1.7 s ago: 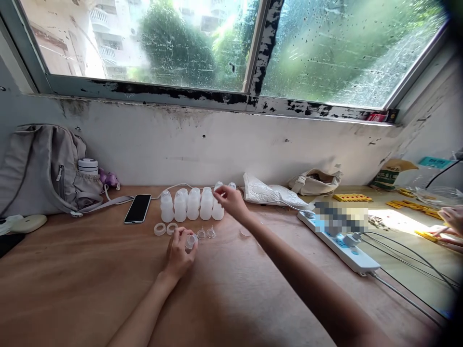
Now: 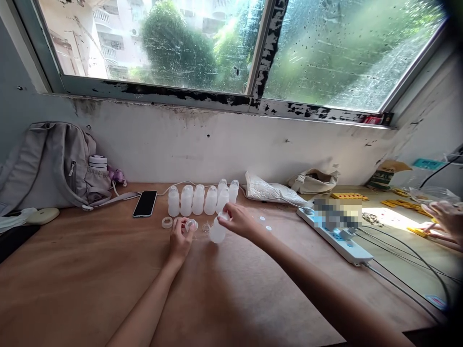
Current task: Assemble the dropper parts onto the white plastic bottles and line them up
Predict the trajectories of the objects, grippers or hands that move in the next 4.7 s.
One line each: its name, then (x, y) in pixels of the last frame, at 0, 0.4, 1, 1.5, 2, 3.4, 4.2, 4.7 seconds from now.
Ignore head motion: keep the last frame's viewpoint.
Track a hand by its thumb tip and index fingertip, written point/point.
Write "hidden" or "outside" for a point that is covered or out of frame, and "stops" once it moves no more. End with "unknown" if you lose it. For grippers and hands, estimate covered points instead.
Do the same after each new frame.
screw collar with clear nipple fitted: (191, 226) (193, 224) (200, 225) (203, 228) (206, 227) (203, 229) (202, 233) (192, 238)
white plastic bottle: (218, 229) (217, 235) (220, 232) (219, 234) (220, 236) (215, 240) (214, 244) (207, 256)
left hand: (193, 225)/(191, 221) (191, 223)/(190, 221) (195, 224)/(198, 225) (199, 225)/(200, 226) (202, 226)/(203, 222) (201, 227)/(198, 221) (202, 226)/(206, 222) (204, 233)/(204, 230)
right hand: (220, 217)/(224, 215) (214, 236)/(215, 228) (221, 241)/(224, 226) (222, 240)/(222, 224) (219, 243)/(219, 231) (215, 244)/(215, 236) (213, 249)/(212, 242) (207, 259)/(206, 254)

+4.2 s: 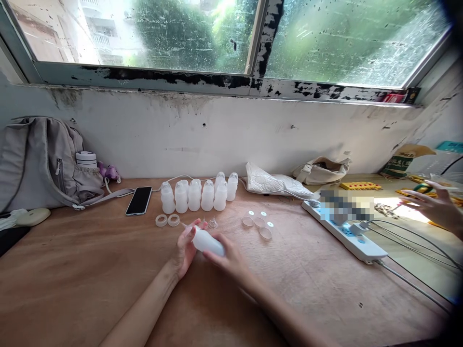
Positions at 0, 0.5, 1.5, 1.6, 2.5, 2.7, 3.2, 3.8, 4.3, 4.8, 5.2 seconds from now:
screw collar with clear nipple fitted: (195, 233) (184, 239) (199, 219) (197, 219) (212, 224) (216, 231) (219, 238) (224, 246) (227, 250) (231, 251) (226, 245)
white plastic bottle: (209, 244) (202, 257) (205, 239) (201, 238) (199, 237) (199, 240) (201, 242) (204, 250) (208, 253) (213, 259) (208, 250)
clear plastic cap: (266, 231) (266, 231) (266, 231) (266, 231) (236, 219) (226, 223) (226, 237) (230, 245) (232, 250) (236, 251) (230, 245)
left hand: (194, 226)/(199, 221) (197, 233)/(197, 229) (204, 230)/(210, 230) (199, 228)/(208, 230) (200, 231)/(200, 226) (204, 234)/(200, 229) (204, 237)/(202, 234) (200, 236)/(201, 244) (201, 239)/(199, 252) (202, 250)/(207, 254) (199, 239)/(204, 245)
right hand: (207, 252)/(206, 242) (200, 262)/(199, 255) (211, 240)/(205, 233) (211, 241)/(205, 236) (242, 212)/(242, 216) (233, 215)/(235, 222) (228, 228)/(226, 235) (236, 234)/(229, 245) (237, 237)/(230, 250) (241, 239)/(232, 249) (235, 234)/(228, 242)

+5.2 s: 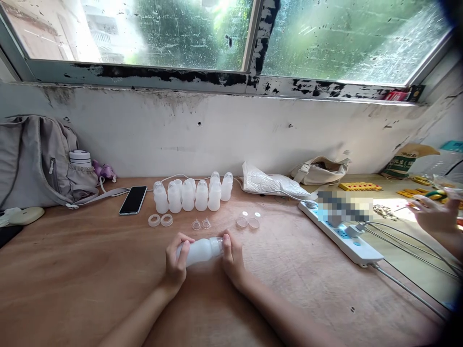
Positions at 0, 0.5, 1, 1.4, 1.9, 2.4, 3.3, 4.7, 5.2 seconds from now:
screw collar with clear nipple fitted: (216, 247) (210, 220) (204, 156) hidden hidden hidden hidden hidden hidden
white plastic bottle: (198, 252) (191, 226) (195, 165) (200, 180) (200, 183) (202, 179) stops
clear plastic cap: (221, 247) (215, 219) (206, 152) (205, 160) (204, 168) (203, 174) stops
white screw collar ring: (167, 220) (167, 220) (167, 220) (167, 220) (167, 220) (170, 223) (194, 233) (197, 237) (197, 238)
clear silicone nipple: (207, 224) (207, 224) (207, 224) (207, 224) (207, 224) (207, 224) (199, 234) stops
left hand: (188, 240)/(194, 246) (175, 225)/(173, 218) (173, 229)/(176, 223) (170, 230)/(171, 218) (169, 230)/(169, 219) (170, 232)/(172, 227) (198, 240)/(195, 225) (196, 241)/(197, 234) (195, 242)/(197, 236)
right hand: (225, 235)/(218, 243) (217, 215)/(212, 212) (205, 150)/(204, 147) (200, 169)/(200, 169) (201, 174)/(200, 173) (207, 185)/(204, 184) (203, 236)/(197, 230) (200, 240)/(198, 232) (199, 240)/(199, 235)

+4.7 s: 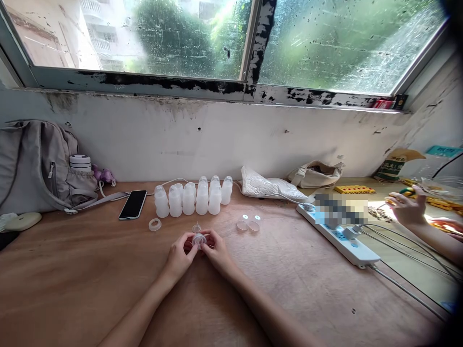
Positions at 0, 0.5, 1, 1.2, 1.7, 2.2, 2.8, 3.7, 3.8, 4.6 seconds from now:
left hand: (198, 244)/(199, 238) (197, 246)/(199, 240) (198, 244)/(199, 241) (199, 243)/(200, 241) (197, 240)/(197, 246) (197, 240)/(195, 247) (196, 240)/(196, 243) (197, 242)/(196, 244) (198, 244)/(195, 248) (199, 245)/(197, 236)

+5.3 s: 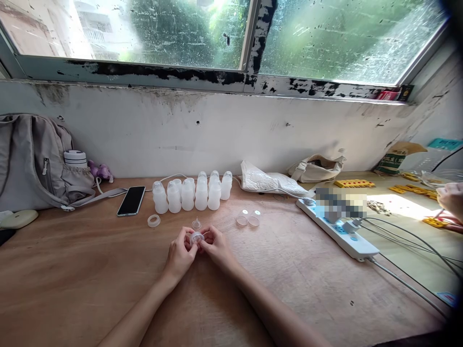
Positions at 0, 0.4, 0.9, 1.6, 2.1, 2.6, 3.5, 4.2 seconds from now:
white screw collar ring: (197, 239) (197, 236) (197, 236) (197, 236) (199, 240) (194, 238) (191, 236) (208, 225)
clear silicone nipple: (197, 237) (197, 235) (197, 235) (197, 235) (199, 239) (196, 234) (197, 235) (213, 226)
left hand: (197, 242)/(196, 235) (198, 241)/(197, 232) (197, 240)/(197, 233) (196, 238)/(196, 234) (197, 236)/(198, 240) (196, 237)/(195, 234) (199, 240)/(194, 231) (189, 170)/(190, 170)
right hand: (197, 240)/(200, 236) (200, 238)/(200, 233) (198, 238)/(199, 233) (199, 234)/(200, 235) (199, 235)/(203, 239) (201, 230)/(199, 226) (203, 231)/(205, 235) (217, 218)/(217, 224)

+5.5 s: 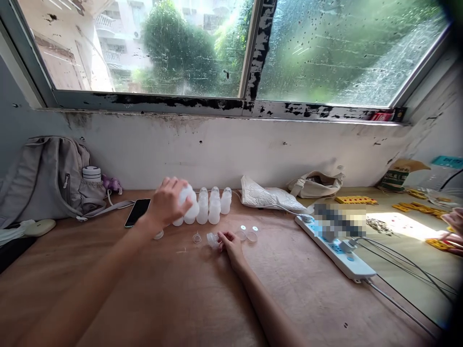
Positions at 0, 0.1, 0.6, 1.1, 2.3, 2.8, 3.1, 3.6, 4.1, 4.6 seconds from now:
white screw collar ring: (212, 239) (212, 241) (212, 241) (208, 241) (205, 245) (206, 252) (206, 252) (206, 246) (209, 257) (215, 257)
clear silicone nipple: (217, 240) (217, 242) (216, 242) (212, 242) (210, 242) (212, 249) (212, 249) (210, 243) (214, 252) (218, 256)
white plastic bottle: (188, 201) (189, 230) (190, 252) (186, 249) (191, 253) (191, 260) (191, 260) (194, 257) (199, 282) (204, 272)
left hand: (189, 197)/(187, 188) (189, 227)/(190, 216) (195, 255)/(189, 238) (194, 255)/(184, 239) (194, 260)/(193, 246) (196, 267)/(197, 250) (196, 265)/(197, 253) (198, 266)/(196, 245) (206, 283)/(212, 281) (205, 277)/(205, 257)
right hand: (219, 233)/(219, 238) (220, 233)/(220, 237) (218, 235)/(218, 236) (216, 237)/(215, 234) (214, 239)/(212, 237) (212, 238)/(219, 249) (213, 238)/(219, 250) (205, 249)/(204, 242) (204, 254)/(199, 245) (202, 254)/(203, 248)

